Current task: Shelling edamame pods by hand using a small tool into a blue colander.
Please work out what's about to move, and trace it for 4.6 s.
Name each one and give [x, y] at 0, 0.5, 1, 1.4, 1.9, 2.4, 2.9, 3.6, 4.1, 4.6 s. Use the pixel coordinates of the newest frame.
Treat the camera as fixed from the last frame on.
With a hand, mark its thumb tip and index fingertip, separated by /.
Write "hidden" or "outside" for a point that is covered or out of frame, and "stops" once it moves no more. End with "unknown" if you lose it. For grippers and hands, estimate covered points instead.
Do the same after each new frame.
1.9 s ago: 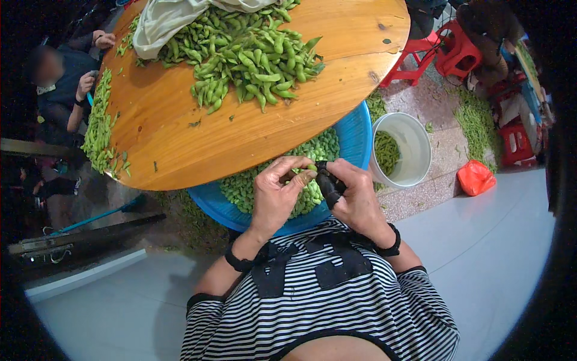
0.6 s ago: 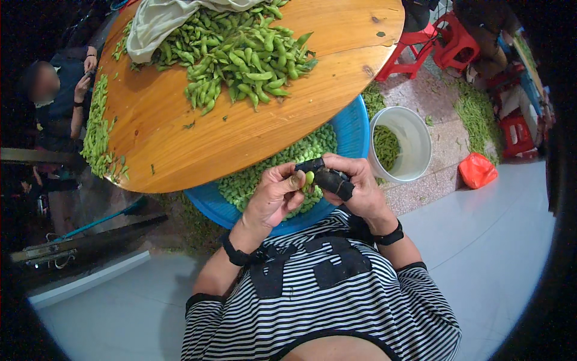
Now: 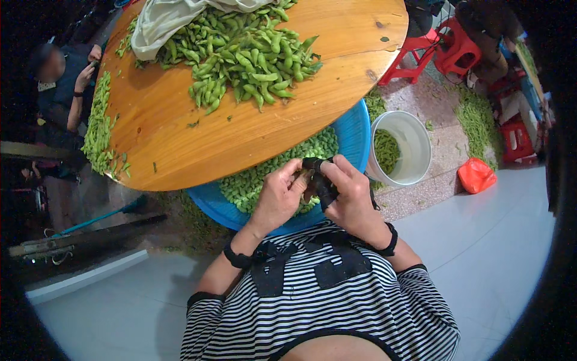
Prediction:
green edamame pod: [307, 176] [318, 165] [313, 161] [312, 167] [303, 164] [298, 166] [402, 128] hidden hidden hidden
green edamame pod: hidden hidden hidden hidden hidden hidden hidden [253, 123] [311, 171] [304, 176]
left hand: [313, 173]/[313, 173] [314, 179]/[323, 178] [313, 177]/[310, 181] [310, 179]/[309, 180] [311, 173]/[308, 184] [304, 173]/[311, 172] [296, 196]/[299, 188] [253, 136]/[246, 131] [314, 177]/[307, 173] [300, 180]/[296, 179]
right hand: [323, 189]/[322, 170] [334, 166]/[328, 159] [328, 189]/[327, 184] [328, 192]/[326, 188] [335, 193]/[324, 174] [322, 192]/[318, 173] [406, 154]/[406, 133] [352, 161]/[353, 146] [327, 189]/[328, 173] [325, 190]/[318, 168]

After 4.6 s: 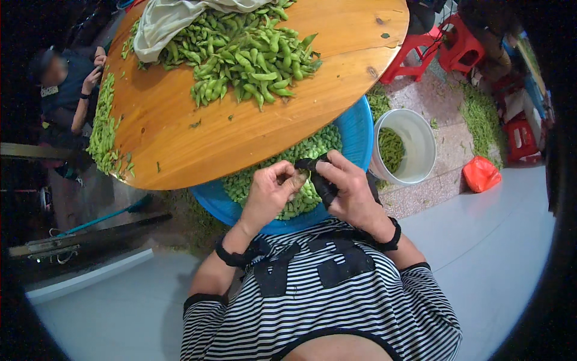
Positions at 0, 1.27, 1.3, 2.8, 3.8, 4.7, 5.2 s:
green edamame pod: hidden hidden hidden [265, 141] [315, 170] hidden hidden
left hand: [302, 179]/[298, 178] [227, 148]/[210, 117] [212, 146]/[195, 119] [258, 134]/[257, 126] [315, 172]/[312, 176] [280, 182]/[276, 184] [296, 181]/[297, 186]
right hand: [327, 188]/[320, 167] [411, 143]/[413, 128] [412, 143]/[414, 128] [369, 158]/[368, 139] [328, 184]/[322, 167] [332, 181]/[330, 163] [318, 183]/[318, 166]

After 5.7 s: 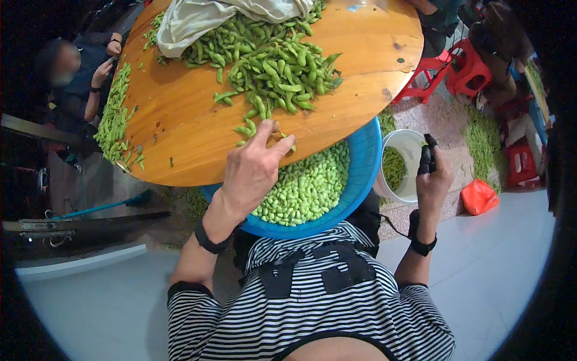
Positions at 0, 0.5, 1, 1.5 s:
green edamame pod: [288, 142] [326, 179] [325, 193] [323, 183]
left hand: [271, 151]/[287, 136] [325, 183]/[323, 181] [316, 188]/[321, 189] [326, 184]/[322, 190]
right hand: [424, 156]/[427, 140] [339, 192]/[335, 174] [342, 198]/[335, 191] [337, 193]/[334, 178]

